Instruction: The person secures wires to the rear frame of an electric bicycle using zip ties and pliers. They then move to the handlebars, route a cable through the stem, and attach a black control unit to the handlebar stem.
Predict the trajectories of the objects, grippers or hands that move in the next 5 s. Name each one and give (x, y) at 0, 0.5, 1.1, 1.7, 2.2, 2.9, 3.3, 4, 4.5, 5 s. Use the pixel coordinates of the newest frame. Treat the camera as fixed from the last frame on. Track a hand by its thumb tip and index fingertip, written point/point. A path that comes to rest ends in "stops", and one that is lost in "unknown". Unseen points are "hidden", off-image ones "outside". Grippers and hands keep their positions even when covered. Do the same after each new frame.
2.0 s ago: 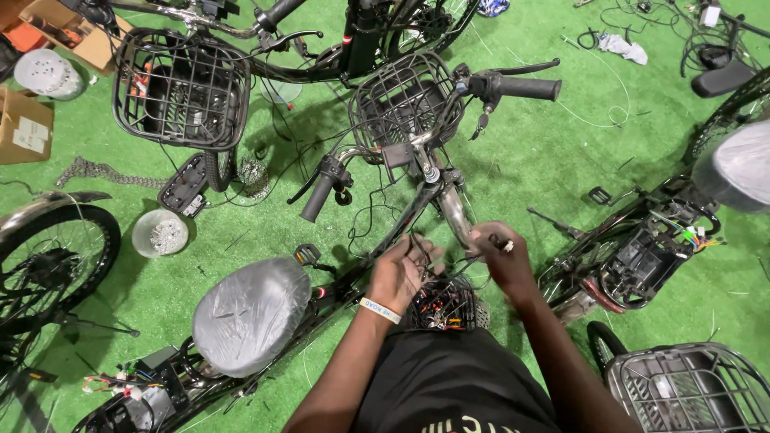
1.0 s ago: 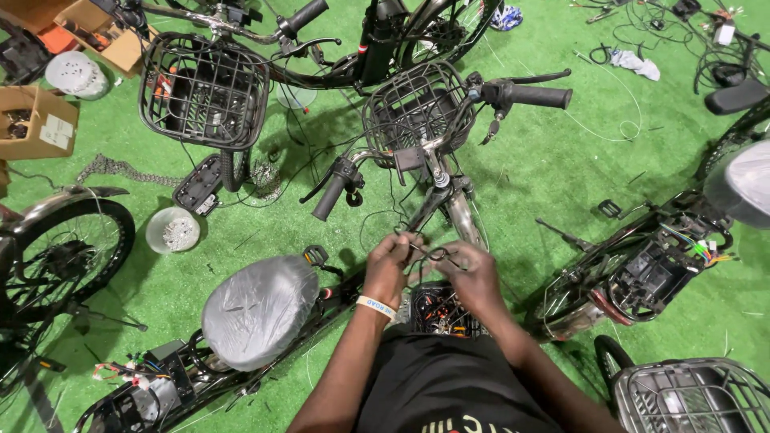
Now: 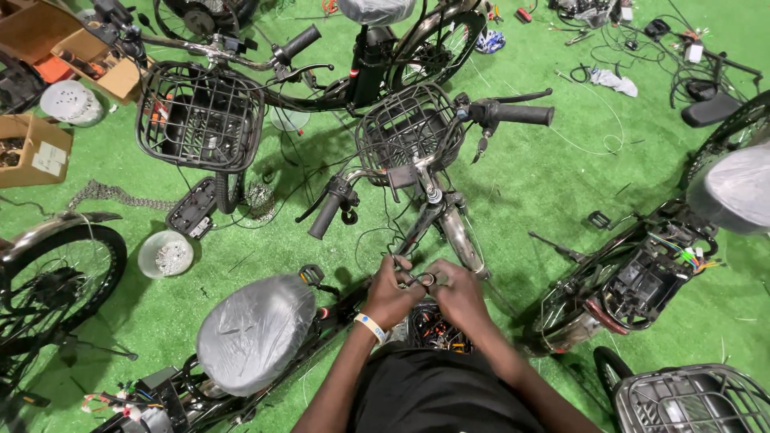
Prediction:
thin black cable with end connectors: (415, 278) (409, 263) (408, 256) (411, 265) (409, 256) (407, 258) (412, 253) (414, 263) (416, 282) (382, 273)
left hand: (425, 280)/(408, 266) (413, 274)/(407, 260) (416, 264)/(407, 255) (416, 267)/(406, 263) (417, 262)/(408, 255) (417, 263)/(405, 255) (419, 260)/(409, 250) (424, 269)/(412, 263) (416, 271)/(412, 270) (377, 260)/(387, 263)
right hand: (431, 289)/(423, 277) (430, 276)/(428, 259) (439, 272)/(434, 276) (432, 283)/(434, 275) (435, 276)/(424, 278) (432, 280)/(429, 277) (434, 273)/(426, 273) (439, 271)/(438, 271) (434, 281)/(433, 278) (534, 237)/(507, 244)

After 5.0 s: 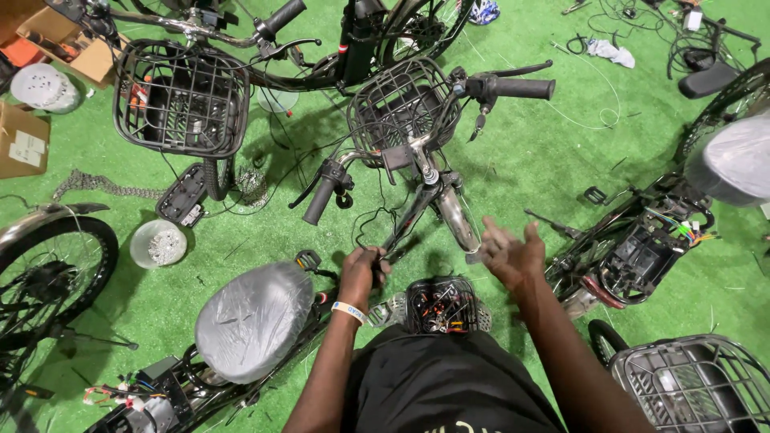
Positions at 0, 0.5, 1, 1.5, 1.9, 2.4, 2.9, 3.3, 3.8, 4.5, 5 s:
thin black cable with end connectors: (378, 263) (427, 255) (421, 247) (406, 262) (406, 257) (428, 259) (437, 273) (434, 271) (424, 278) (421, 265) (410, 255)
left hand: (373, 251)/(383, 253) (406, 259)/(415, 259) (326, 256)/(324, 259) (400, 232)/(399, 229) (296, 234)/(290, 231) (320, 247)/(318, 240) (429, 268)/(437, 259) (436, 276)/(433, 268) (426, 276)/(419, 273) (412, 256)/(412, 255) (382, 251)/(381, 250)
right hand: (532, 222)/(504, 230) (463, 215)/(452, 214) (531, 215)/(538, 217) (397, 267)/(398, 264) (501, 251)/(504, 250) (547, 246)/(545, 247) (459, 252)/(449, 253) (451, 250)/(451, 252) (431, 276)/(423, 264) (423, 274)/(425, 253) (441, 262)/(435, 252)

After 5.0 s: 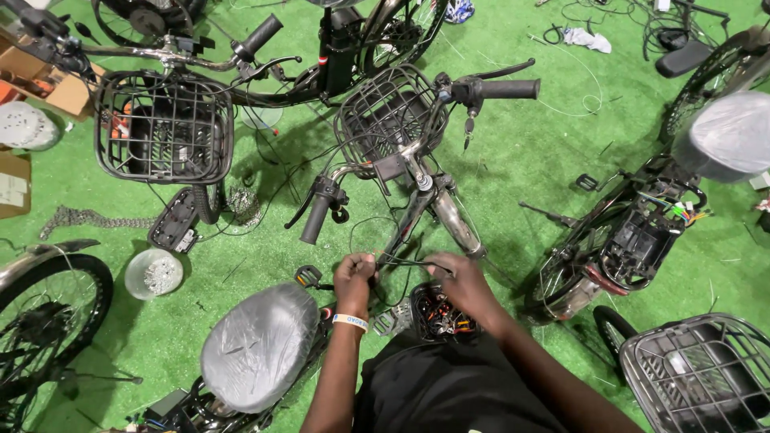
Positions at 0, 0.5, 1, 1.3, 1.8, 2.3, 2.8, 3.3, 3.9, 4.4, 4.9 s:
thin black cable with end connectors: (398, 262) (380, 267) (380, 264) (351, 231) (344, 201) (363, 239) (418, 289) (401, 266) (301, 239) (322, 269) (315, 267)
left hand: (370, 260)/(369, 259) (323, 257)/(319, 254) (335, 245)/(327, 241) (320, 227)/(310, 234) (316, 208)/(297, 186) (313, 200)/(298, 175) (401, 308)/(409, 306) (293, 274)/(302, 269) (165, 235)/(167, 229) (308, 253)/(300, 253) (301, 251)/(298, 257)
right hand: (429, 267)/(423, 257) (426, 273)/(432, 263) (424, 275)/(425, 267) (378, 226)/(382, 223) (340, 207)/(343, 207) (383, 337)/(379, 339) (425, 262)/(414, 270) (495, 212)/(484, 210) (432, 217)/(415, 209) (334, 268)/(331, 262) (319, 275)/(327, 276)

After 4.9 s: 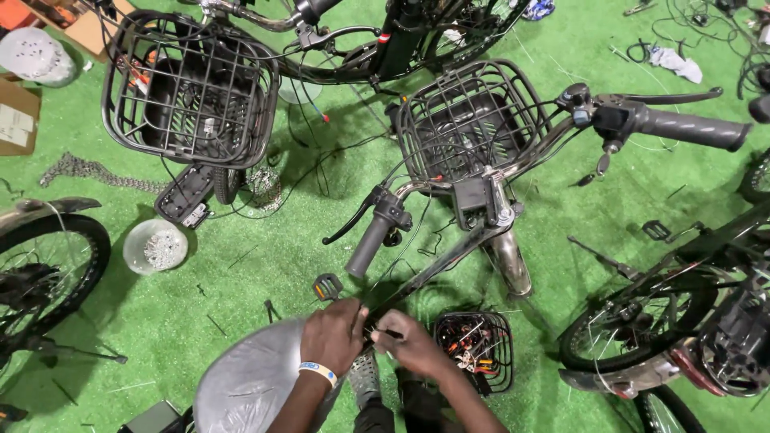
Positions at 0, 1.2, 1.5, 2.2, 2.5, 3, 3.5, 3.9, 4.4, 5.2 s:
thin black cable with end connectors: (371, 330) (437, 325) (441, 284) (406, 253) (406, 255) (401, 249) (405, 235) (413, 254) (462, 271) (514, 336)
left hand: (359, 310)/(353, 315) (409, 267)/(405, 261) (405, 256)/(376, 240) (389, 251)/(403, 252) (401, 251)/(407, 249) (389, 246)/(393, 248) (392, 240)/(393, 244) (402, 231)/(392, 248) (393, 241)/(396, 247) (342, 284)/(347, 290)
right hand: (373, 339)/(380, 338) (497, 296)/(497, 283) (464, 309)/(461, 310) (416, 231)/(415, 223) (411, 241)/(407, 235) (413, 245)/(416, 246) (416, 210)/(412, 203) (431, 250)/(419, 240) (524, 269)/(525, 261) (699, 321)/(693, 314)

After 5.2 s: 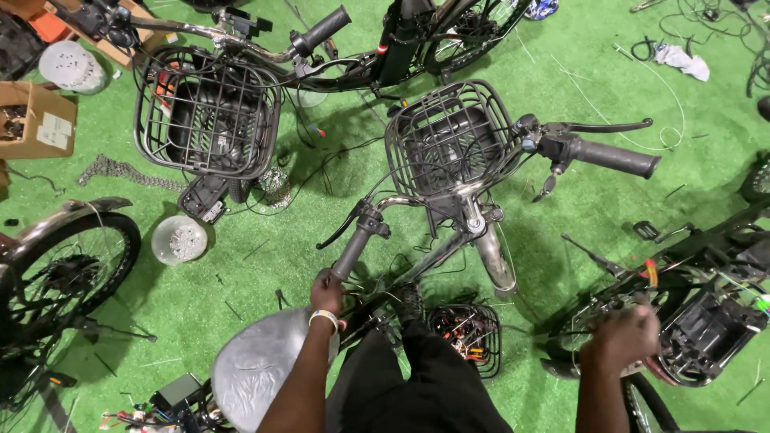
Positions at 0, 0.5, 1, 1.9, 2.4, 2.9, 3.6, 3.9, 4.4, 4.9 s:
thin black cable with end connectors: (481, 322) (421, 290) (409, 288) (449, 237) (466, 233) (462, 237) (466, 242) (462, 243) (444, 240) hidden
left hand: (337, 276)/(342, 281) (362, 277)/(362, 278) (408, 275)/(415, 273) (433, 232)/(432, 231) (431, 223)/(427, 215) (439, 220)/(430, 221) (439, 219)/(440, 222) (437, 221)/(436, 224) (436, 222)/(436, 217) (443, 218)/(438, 205)
right hand: (642, 310)/(636, 303) (520, 314)/(532, 298) (414, 300)/(412, 289) (464, 236)/(463, 228) (499, 200)/(498, 192) (478, 196)/(488, 188) (474, 190)/(479, 187) (471, 200)/(480, 200) (451, 245)/(447, 232) (433, 243)/(430, 236)

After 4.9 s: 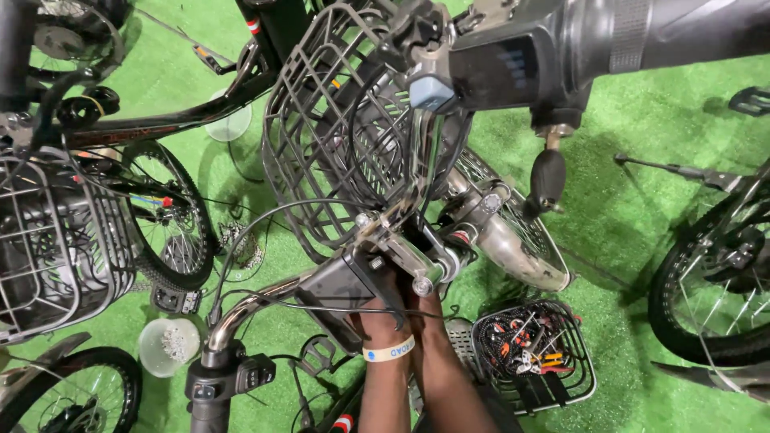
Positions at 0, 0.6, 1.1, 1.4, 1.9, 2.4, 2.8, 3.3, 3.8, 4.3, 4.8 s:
thin black cable with end connectors: hidden hidden hidden hidden hidden (412, 327) (399, 325) (429, 295) (412, 335) (424, 304) (414, 293)
left hand: (391, 269)/(377, 251) (394, 290)/(400, 292) (385, 313)/(379, 287) (371, 313)/(350, 291) (374, 303)/(379, 294) (391, 322)/(389, 304) (364, 320)/(339, 309) (428, 288)/(428, 280) (408, 352)/(411, 350) (410, 287)/(411, 269) (412, 269)/(407, 259)
right hand: (420, 277)/(414, 267) (426, 277)/(415, 267) (426, 277)/(420, 276) (422, 268)/(409, 260) (420, 259)/(410, 254) (418, 286)/(411, 275) (428, 304)/(415, 297) (432, 391)/(442, 397) (424, 300)/(412, 299) (414, 352)/(415, 348) (421, 400)/(417, 397)

